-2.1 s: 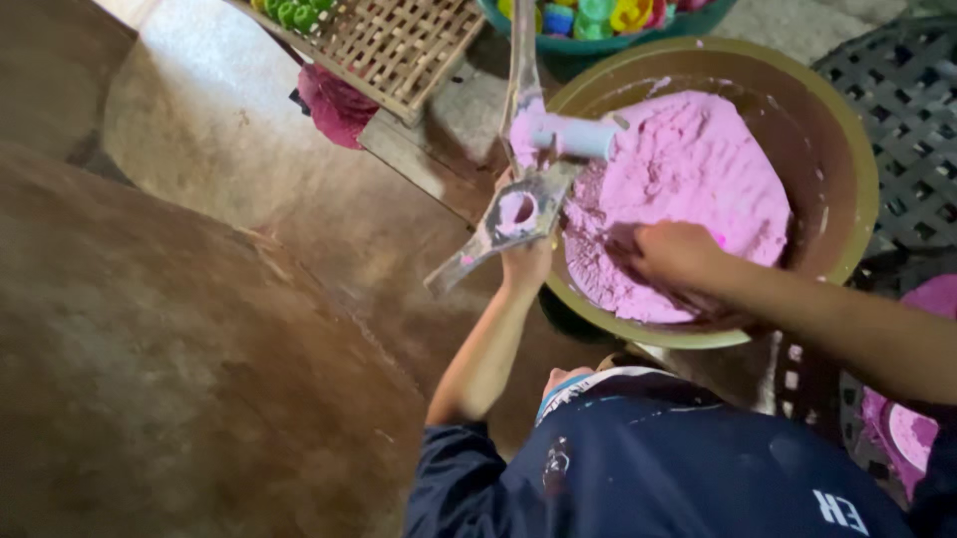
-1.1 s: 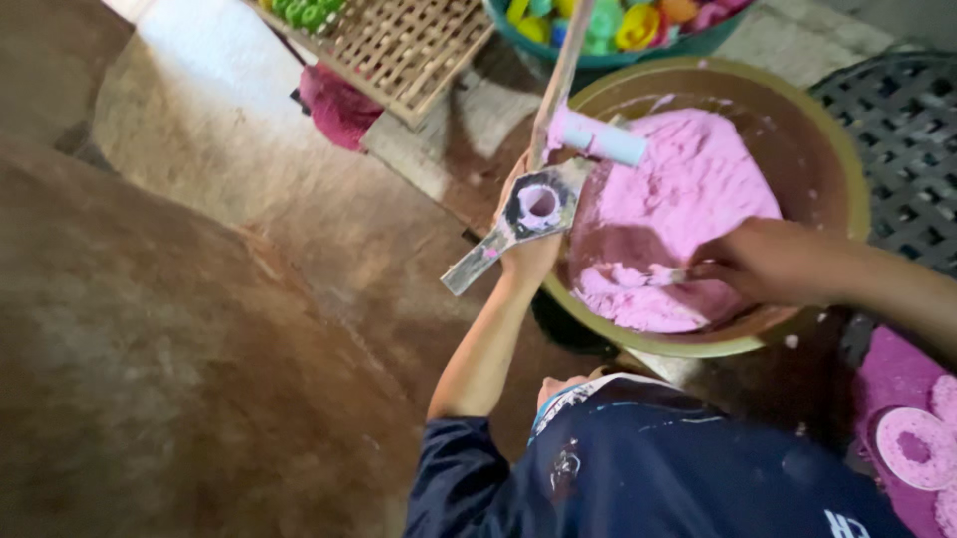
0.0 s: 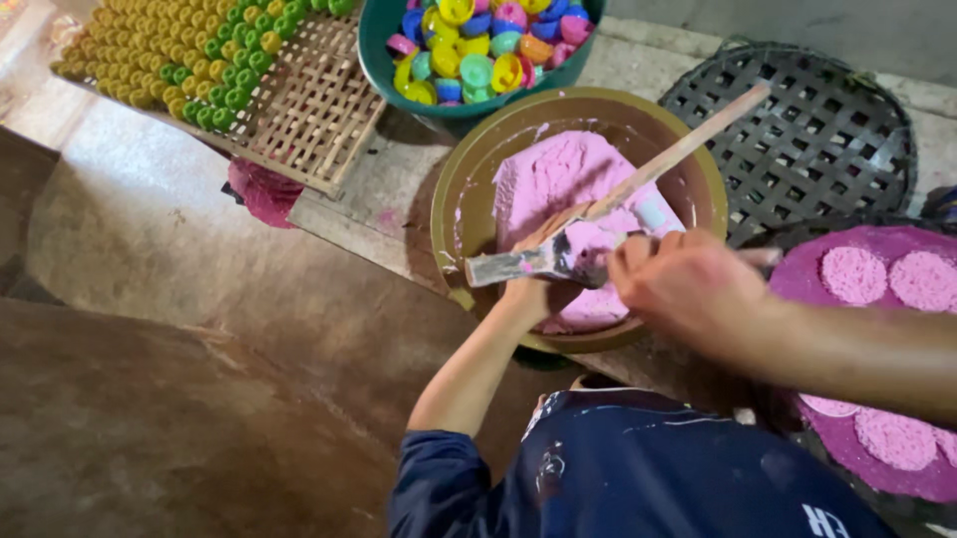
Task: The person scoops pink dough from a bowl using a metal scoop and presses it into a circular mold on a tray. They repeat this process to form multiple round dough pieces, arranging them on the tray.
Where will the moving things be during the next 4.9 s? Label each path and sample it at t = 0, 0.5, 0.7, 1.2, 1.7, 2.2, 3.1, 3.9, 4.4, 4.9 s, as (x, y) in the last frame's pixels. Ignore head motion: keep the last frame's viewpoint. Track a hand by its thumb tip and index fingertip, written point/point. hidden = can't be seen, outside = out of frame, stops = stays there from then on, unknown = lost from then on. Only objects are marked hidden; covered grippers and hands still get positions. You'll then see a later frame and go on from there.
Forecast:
wooden dough press with brass barrel: (588, 242) (561, 234) (562, 236) (510, 187) (496, 174) (760, 295) (945, 400) (899, 386) (877, 391) outside
wooden-handled dough knife: (748, 259) (613, 242) (601, 251) (596, 279) (616, 260) (611, 232) stops
white ring mold: (831, 400) (831, 400) (831, 400) (831, 400) (831, 400) (831, 400) (831, 400) (831, 400) (788, 389) (843, 385)
left hand: (598, 266)/(590, 215) (581, 247)/(576, 216) (567, 234)/(563, 190) (533, 212)/(510, 176) (503, 203)/(451, 153) (686, 357)/(715, 314) (902, 426)/outside (811, 251)/(833, 258) (775, 338)/(784, 329) (805, 373)/(831, 358)
right hand: (647, 266)/(643, 252) (690, 249)/(680, 232) (656, 258)/(637, 241) (614, 290)/(597, 257) (633, 276)/(617, 247) (941, 229)/(833, 156) outside/(934, 445) (935, 432)/(897, 484) outside/(880, 463) outside/(948, 450)

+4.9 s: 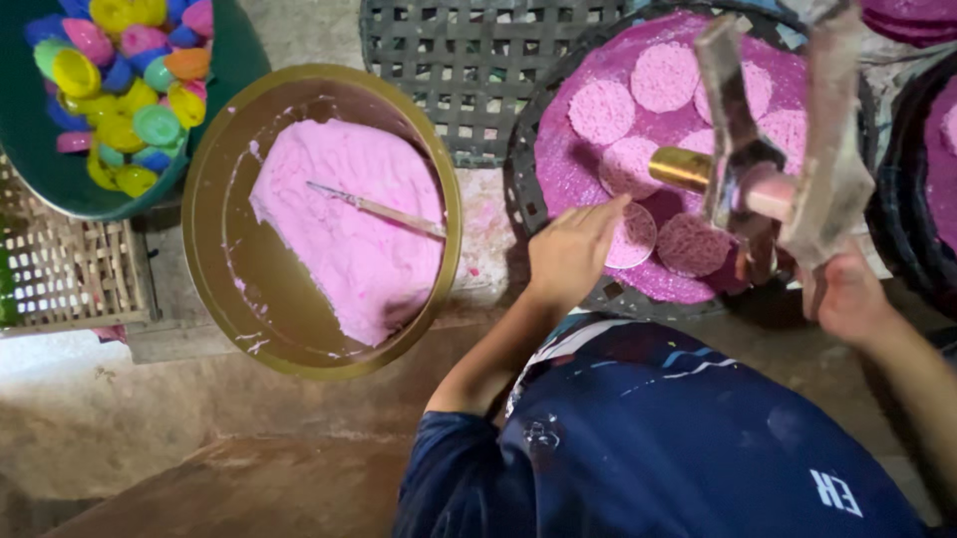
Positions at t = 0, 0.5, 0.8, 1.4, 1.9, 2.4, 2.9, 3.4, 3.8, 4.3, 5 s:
wooden dough press with brass barrel: (770, 185) (807, 210) (804, 202) (796, 196) (779, 195) (616, 220) (560, 191) (572, 179) (547, 190) (562, 177) (673, 122)
white ring mold: (624, 235) (622, 234) (619, 231) (556, 171) (539, 224) (539, 224) (539, 224) (539, 224) (539, 224) (539, 224) (551, 232)
left hand: (613, 225)/(624, 196) (632, 276)/(586, 190) (632, 265)/(586, 185) (579, 205)/(523, 123) (524, 190)/(521, 160) (443, 183)/(520, 116) (426, 160)/(447, 154) (453, 147)/(472, 136) (431, 142)/(446, 141) (451, 129)/(468, 126) (591, 253)/(529, 180)
right hand: (844, 262)/(768, 210) (865, 301)/(810, 286) (859, 287)/(795, 268) (855, 286)/(782, 230) (843, 263)/(805, 251) (731, 213)/(695, 262) (636, 185)/(680, 222) (644, 183)/(680, 196) (615, 196)/(632, 200) (633, 176)/(664, 202) (774, 187)/(722, 179)

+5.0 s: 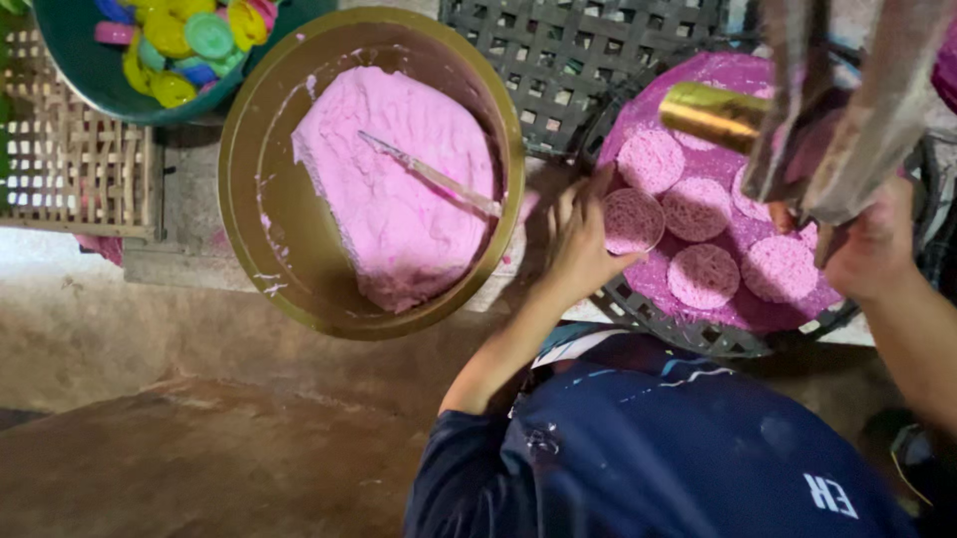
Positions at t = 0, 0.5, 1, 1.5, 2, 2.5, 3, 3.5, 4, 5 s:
wooden dough press with brass barrel: (819, 131) (831, 103) (525, 7) (582, 12) stops
white ring mold: (630, 223) (625, 226) (517, 287) (540, 287) (563, 288) stops
woven tray with liner and dough rounds: (748, 197) (748, 197) (748, 197) (748, 197) (798, 208) (739, 194) (823, 98) outside outside outside
silvery small cup: (776, 13) (776, 13) (776, 13) (776, 13) outside outside outside outside outside hidden
left hand: (644, 253)/(603, 166) (642, 269)/(598, 189) (545, 309)/(501, 253) (581, 238)/(578, 213) (631, 288)/(630, 248) (583, 274)/(586, 250) (599, 238)/(608, 206) (672, 204)/(682, 173) (795, 201)/(818, 175) (952, 252)/outside
right hand: (884, 221)/(813, 203) (863, 153)/(811, 158) (538, 72)/(574, 32) (893, 24)/outside outside outside outside outside outside outside

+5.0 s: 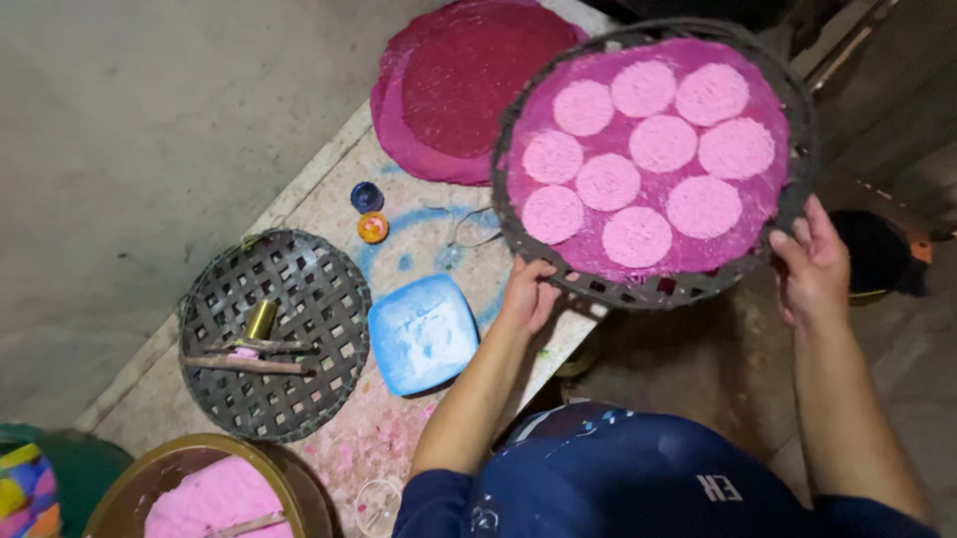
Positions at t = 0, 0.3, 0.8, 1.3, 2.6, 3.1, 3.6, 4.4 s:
woven tray with liner and dough rounds: (653, 164) (674, 176) (666, 180) stops
navy blue small cup: (366, 196) (366, 196) (366, 196) (366, 196) (565, 125) (608, 266) stops
orange small cup: (372, 227) (372, 227) (372, 227) (372, 227) (571, 120) (615, 259) (797, 206) hidden
left hand: (551, 266)/(540, 237) (578, 261)/(560, 225) (564, 267)/(526, 232) (436, 367)/(411, 344) (404, 375)/(391, 350) (424, 378)/(413, 353) (438, 371)/(426, 344) (360, 418)/(353, 409)
right hand: (774, 238)/(802, 190) (780, 243)/(816, 196) (820, 230)/(868, 202) (468, 204)/(452, 182) (559, 146)/(567, 105) (611, 297)/(612, 245) (767, 235)/(835, 177) (316, 369)/(296, 318)

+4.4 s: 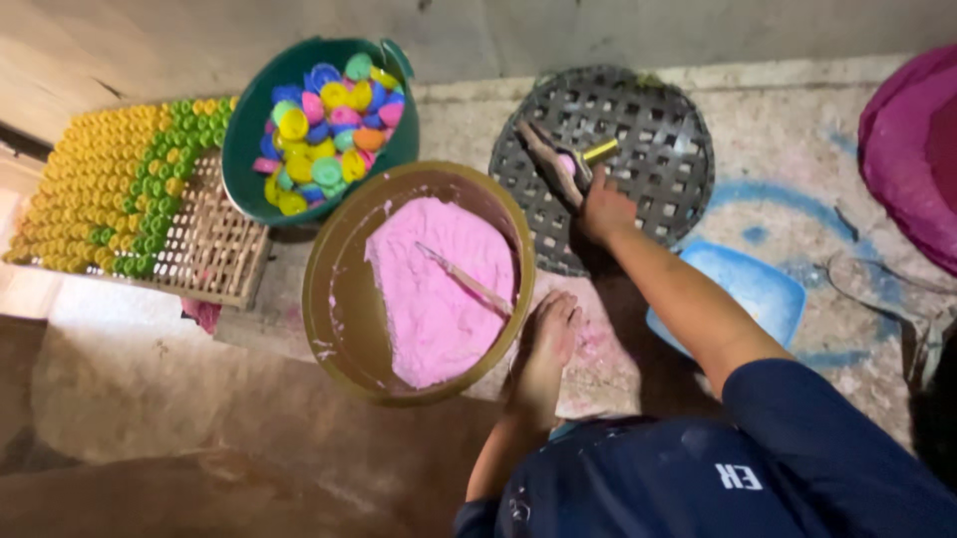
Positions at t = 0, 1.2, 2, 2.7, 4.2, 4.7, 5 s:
wooden dough press with brass barrel: (564, 164) (816, 175) stops
dark woven bamboo tray: (603, 167) (603, 116) (608, 106) (591, 157) stops
dark woven tray with green string: hidden hidden (485, 138) outside (734, 315) (734, 306) (682, 302)
dark red round mesh liner: outside outside outside outside outside (940, 192) (890, 217)
left hand: (567, 287)/(561, 273) (567, 206)/(551, 190) (573, 207)/(552, 189) (575, 240)/(558, 228) (734, 310)/(735, 305) (727, 246)/(715, 235) (746, 208)/(742, 208)
right hand: (571, 218)/(600, 166) (628, 154)/(647, 158) (605, 148)/(593, 153) outside outside unknown

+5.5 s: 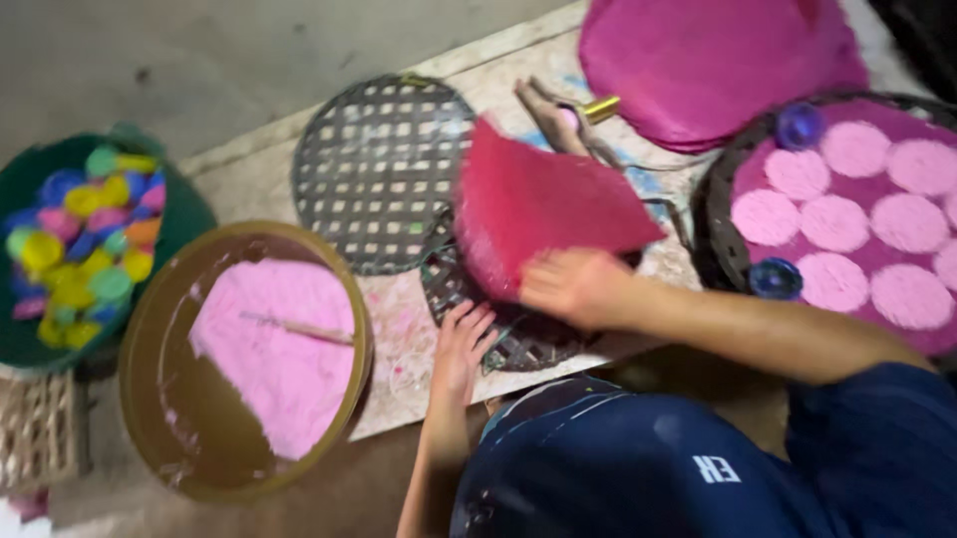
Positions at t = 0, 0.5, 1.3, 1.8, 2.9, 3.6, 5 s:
wooden dough press with brass barrel: (565, 120) (565, 120) (567, 89) (617, 151) outside (114, 441) (108, 414)
wooden-handled dough knife: (301, 327) (301, 327) (301, 327) (301, 327) (301, 327) (248, 303) (207, 333)
white ring mold: hidden hidden (405, 372) (445, 306) (482, 270) stops
dark red round mesh liner: (546, 209) (536, 264) (532, 235) stops
left hand: (465, 317)/(470, 301) (449, 310)/(415, 277) (432, 376)/(413, 350) (450, 344)/(446, 339) outside (135, 444)/(114, 438) (115, 417)/(63, 413)
right hand: (550, 305)/(531, 289) (534, 334)/(532, 308) (570, 116)/(598, 95) (610, 122)/(602, 129) (300, 494)/(327, 482) (255, 325)/(244, 300) (189, 336)/(187, 336)

